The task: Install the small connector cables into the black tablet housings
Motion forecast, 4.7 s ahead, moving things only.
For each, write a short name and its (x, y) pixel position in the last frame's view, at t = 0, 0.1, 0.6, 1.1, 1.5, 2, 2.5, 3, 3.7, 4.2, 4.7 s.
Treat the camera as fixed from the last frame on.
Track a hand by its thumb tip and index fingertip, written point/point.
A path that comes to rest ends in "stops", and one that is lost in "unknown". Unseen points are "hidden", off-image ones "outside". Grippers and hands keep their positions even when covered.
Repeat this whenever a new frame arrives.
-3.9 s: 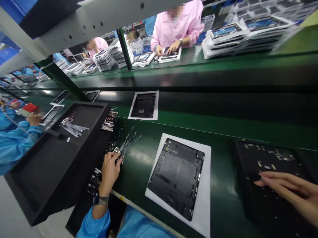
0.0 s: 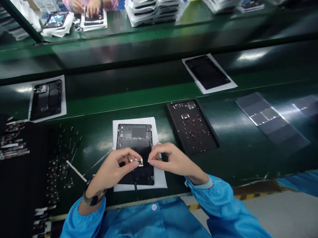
connector board with flex cable: (138, 162) (140, 162) (142, 164) (142, 164) (143, 163) (121, 150) (116, 157) (144, 168) (145, 170) (145, 174) (98, 97)
left hand: (138, 162)/(141, 159) (141, 161)/(145, 161) (141, 161)/(147, 161) (141, 160)/(147, 160) (142, 161)/(147, 161) (120, 152)/(122, 145) (113, 157)/(109, 151) (142, 167)/(141, 162) (142, 170)/(141, 167) (144, 171)/(142, 170) (124, 128)/(125, 122)
right hand: (148, 161)/(150, 164) (146, 163)/(148, 165) (144, 167)/(146, 169) (144, 164)/(145, 166) (144, 163)/(146, 166) (154, 153)/(152, 153) (146, 163)/(144, 165) (144, 170)/(144, 175) (144, 170)/(145, 176) (144, 171)/(146, 178) (149, 165)/(142, 157)

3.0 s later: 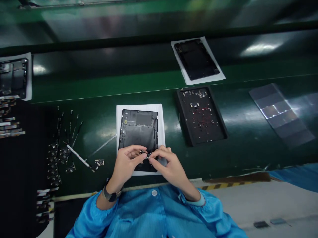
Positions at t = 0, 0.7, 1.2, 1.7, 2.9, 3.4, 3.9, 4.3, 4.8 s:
black tablet housing on white sheet: (138, 139) (138, 139) (138, 139) (138, 143) (84, 47) (4, 75) stops
black tablet housing on white sheet: (196, 59) (196, 59) (196, 59) (196, 59) hidden (158, 66) (152, 132) (148, 134) (149, 132)
connector board with flex cable: (148, 155) (148, 158) (149, 161) (100, 78) stops
small connector board: (100, 162) (100, 162) (100, 162) hidden hidden hidden (83, 172) (88, 168) (91, 167)
thin black flex cable: (103, 145) (103, 145) (103, 145) (103, 145) (103, 145) (103, 145) (103, 145) (103, 145) (97, 149)
left hand: (148, 154)/(147, 150) (148, 157)/(146, 154) (150, 158)/(148, 157) (129, 113)/(130, 108) (92, 77)/(94, 78) (80, 178)/(85, 168) (82, 176)/(79, 169) (88, 170)/(85, 168) (86, 172)/(85, 168)
right hand: (150, 157)/(149, 162) (149, 158)/(150, 163) (149, 159)/(151, 165) (156, 152)/(148, 144) unknown

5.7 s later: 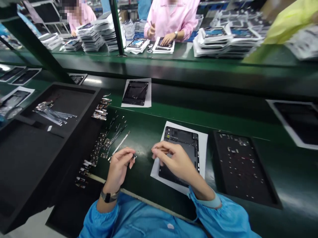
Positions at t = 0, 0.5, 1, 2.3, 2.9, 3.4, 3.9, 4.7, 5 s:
small connector board: (134, 156) (150, 165) (152, 167) (151, 153) (157, 158) (157, 160) (159, 159) (161, 165) (160, 166)
thin black flex cable: (147, 150) (159, 154) hidden hidden (164, 163) (165, 164) (165, 164) hidden hidden
left hand: (134, 153)/(136, 152) (153, 161)/(154, 164) (155, 161)/(154, 169) (150, 152)/(148, 150) (156, 159)/(155, 156) (154, 161)/(156, 158) (156, 161)/(158, 158) (159, 167)/(163, 165) (157, 168)/(161, 166)
right hand: (151, 150)/(152, 154) (172, 141)/(169, 148) (155, 163)/(154, 160) (153, 154)/(154, 158) (156, 156)/(158, 161) (158, 157)/(159, 162) (159, 158)/(161, 163) (164, 166)/(164, 170) (164, 165)/(165, 173)

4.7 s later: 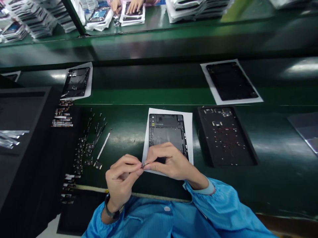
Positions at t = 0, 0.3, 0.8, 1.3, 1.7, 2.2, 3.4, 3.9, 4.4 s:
small connector board: (142, 167) (141, 168) (139, 157) (122, 142) (129, 145) (163, 149) (152, 153) (159, 155) (160, 155)
thin black flex cable: hidden hidden hidden (145, 139) (151, 143) (182, 162) (167, 169) (152, 174) (151, 174)
left hand: (141, 167)/(143, 167) (139, 169)/(142, 168) (138, 157)/(134, 152) (123, 144)/(119, 134) (130, 147)/(127, 137) (167, 153)/(170, 155) (154, 155)/(154, 149) (160, 155)/(160, 155) (159, 154)/(161, 156)
right hand: (143, 169)/(146, 170) (142, 169)/(147, 174) (141, 164)/(144, 164) (216, 128)/(217, 128) (227, 123)/(229, 126) (189, 137)/(186, 137) (165, 153)/(163, 157) (162, 156)/(163, 161) (161, 155)/(159, 160)

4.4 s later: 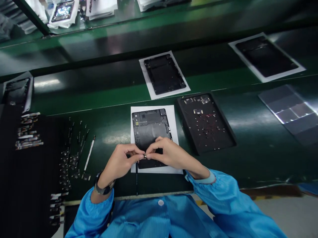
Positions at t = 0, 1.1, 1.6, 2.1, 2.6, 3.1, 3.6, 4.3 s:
small connector board: (144, 156) (119, 139) (152, 156) (165, 158) (163, 156) (163, 160) stops
thin black flex cable: (137, 177) (137, 120) (158, 135) (161, 136) (162, 135) (164, 137) stops
left hand: (143, 154)/(146, 156) (118, 141)/(111, 139) (152, 156)/(154, 156) (166, 158)/(168, 162) (163, 158)/(165, 158) (166, 159)/(164, 158) stops
right hand: (145, 156)/(144, 160) (169, 148)/(168, 147) (171, 156)/(171, 160) (170, 158)/(169, 162) (169, 159)/(169, 163) (168, 161)/(169, 165) (168, 161)/(169, 165) (169, 163)/(169, 164)

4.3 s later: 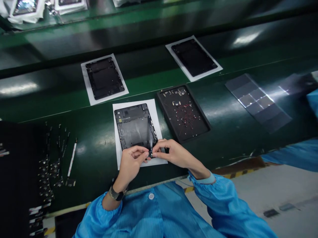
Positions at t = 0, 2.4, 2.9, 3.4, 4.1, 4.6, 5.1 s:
black tablet housing on white sheet: (137, 132) hidden (63, 89) stops
small connector board: (151, 154) (86, 96) stops
thin black flex cable: (150, 134) (85, 83) stops
connector board with flex cable: hidden hidden (65, 199) (66, 189) (53, 194) (75, 167) (103, 156)
right hand: (153, 155)/(153, 156) (182, 126)/(176, 127) (176, 111)/(177, 113) (179, 113)/(180, 111) (182, 111)/(185, 107) (181, 109)/(178, 109) (168, 121)/(166, 122)

